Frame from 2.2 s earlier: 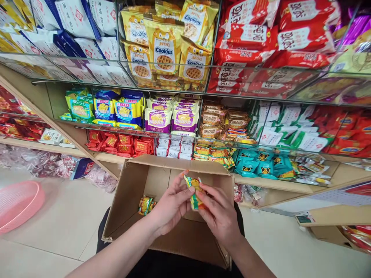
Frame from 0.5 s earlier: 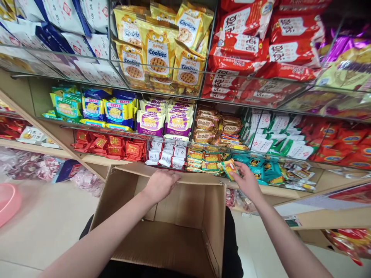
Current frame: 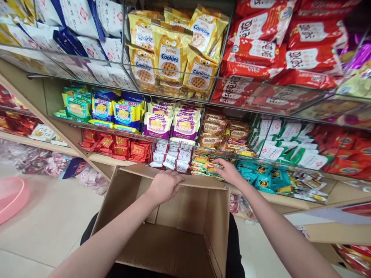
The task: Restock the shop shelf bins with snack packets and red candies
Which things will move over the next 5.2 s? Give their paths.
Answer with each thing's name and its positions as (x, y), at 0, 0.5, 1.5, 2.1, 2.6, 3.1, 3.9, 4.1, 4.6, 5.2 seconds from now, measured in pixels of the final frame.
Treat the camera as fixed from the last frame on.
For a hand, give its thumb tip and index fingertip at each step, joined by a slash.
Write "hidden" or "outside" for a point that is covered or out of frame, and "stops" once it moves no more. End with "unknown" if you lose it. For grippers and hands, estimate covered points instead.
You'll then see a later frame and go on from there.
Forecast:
yellow and green snack packet: (214, 166) (214, 166) (206, 171) (204, 168) (204, 169) (204, 168) (202, 165) (201, 164) (191, 159) (205, 164)
left hand: (180, 185)/(184, 180) (180, 185)/(183, 179) (206, 172)/(209, 170) (204, 169)/(206, 168) (205, 170)/(206, 167) (205, 170)/(206, 168) (201, 166)/(200, 165) (201, 166)/(198, 164) (194, 159)/(190, 158) (198, 174)/(193, 175)
right hand: (214, 168)/(212, 163) (220, 165)/(216, 161) (222, 171)/(218, 164) (219, 171)/(217, 167) (220, 165)/(217, 162) (216, 169)/(216, 160) (216, 167)/(215, 161) (217, 168)/(214, 161) (218, 167)/(215, 165) (207, 165)/(206, 159)

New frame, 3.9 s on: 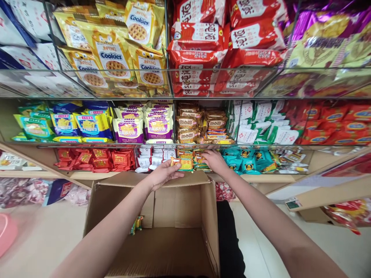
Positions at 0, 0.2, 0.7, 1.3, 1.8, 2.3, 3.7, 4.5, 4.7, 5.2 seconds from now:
yellow and green snack packet: (183, 164) (183, 164) (173, 160) (191, 161) (185, 157) (186, 158) hidden hidden hidden hidden
yellow and green snack packet: (139, 222) (139, 222) (139, 222) (139, 222) (139, 222) (139, 222) (142, 230) (178, 226) (177, 213) (160, 206)
open cardboard box: (153, 227) (153, 227) (153, 227) (151, 235) (150, 231) (148, 229) (150, 234) stops
left hand: (182, 166)/(182, 164) (181, 165)/(181, 164) (175, 160)/(172, 159) (181, 173)/(178, 176) (178, 175)/(176, 181) (178, 175)/(175, 181) (156, 208)/(154, 213) (178, 219)/(180, 204) (179, 212)/(176, 197) (165, 193)/(166, 189)
right hand: (203, 162)/(201, 156) (204, 163)/(200, 156) (204, 162)/(202, 160) (192, 162)/(191, 156) (190, 161)/(192, 157) (201, 164)/(200, 160) (216, 213)/(215, 206) (198, 204)/(201, 209) (197, 202)/(196, 192) (212, 193)/(208, 185)

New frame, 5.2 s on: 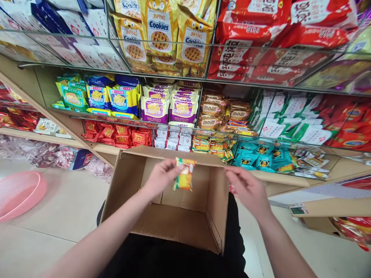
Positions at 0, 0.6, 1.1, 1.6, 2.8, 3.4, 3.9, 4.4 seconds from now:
yellow and green snack packet: (184, 175) (170, 159) (170, 160) (169, 160) (211, 183) (247, 163) (224, 143) (222, 140)
left hand: (186, 167)/(184, 166) (169, 154)/(168, 154) (169, 154)/(168, 154) (172, 156)/(170, 151) (211, 196)/(208, 172) (184, 157)/(183, 154) (172, 149)/(170, 153) (173, 149)/(170, 154)
right hand: (229, 175)/(224, 168) (217, 145)/(210, 138) (216, 145)/(211, 142) (227, 156)/(223, 154) (216, 187)/(219, 175) (244, 169)/(248, 161) (223, 143)/(228, 142) (219, 141)/(223, 140)

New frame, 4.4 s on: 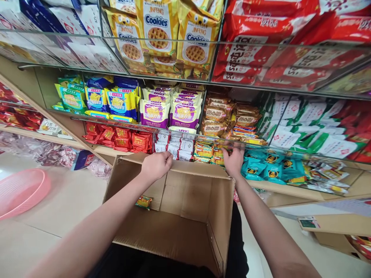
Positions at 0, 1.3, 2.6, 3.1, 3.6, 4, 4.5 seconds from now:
yellow and green snack packet: (226, 147) (225, 147) (222, 152) (220, 152) hidden hidden hidden
open cardboard box: (170, 213) (169, 214) (169, 215) (166, 218) (164, 219) stops
left hand: (172, 156)/(169, 160) (172, 157)/(169, 160) (172, 157)/(169, 161) (172, 158)/(169, 162) (171, 158)/(169, 162) (171, 157)/(169, 161) (155, 205)/(156, 196)
right hand: (223, 147)/(227, 146) (225, 149)/(230, 149) (228, 155)/(229, 151) (223, 155)/(223, 152) (207, 154)/(205, 151) (209, 155)/(207, 148) (251, 207)/(251, 206)

